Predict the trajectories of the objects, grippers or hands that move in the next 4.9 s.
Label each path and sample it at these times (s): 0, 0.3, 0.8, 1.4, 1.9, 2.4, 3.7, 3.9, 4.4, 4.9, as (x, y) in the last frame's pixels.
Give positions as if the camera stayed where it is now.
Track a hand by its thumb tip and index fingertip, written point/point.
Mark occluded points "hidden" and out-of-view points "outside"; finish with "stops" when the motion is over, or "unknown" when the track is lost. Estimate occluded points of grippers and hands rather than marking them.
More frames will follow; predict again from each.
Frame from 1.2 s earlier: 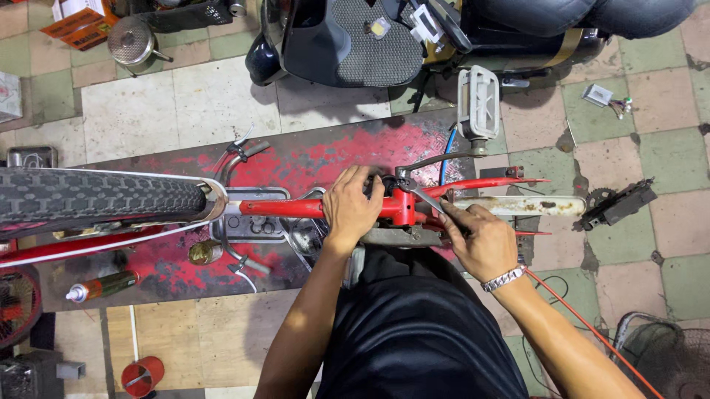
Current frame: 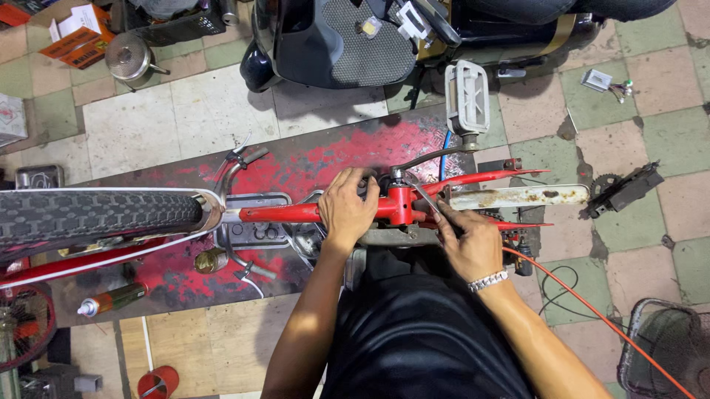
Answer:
metal ratchet wrench: (428, 201) (429, 201) (427, 204) (429, 199) (430, 200) (429, 202) (439, 204) (441, 202) (442, 198) (449, 190)
right hand: (437, 217)/(441, 201) (437, 219)/(440, 202) (433, 216)/(434, 200) (441, 213)/(446, 202) (439, 215)/(446, 204) (438, 214)/(441, 203) (449, 218)/(452, 207) (453, 215)/(456, 204) (454, 210)/(455, 197) (476, 211)/(464, 194)

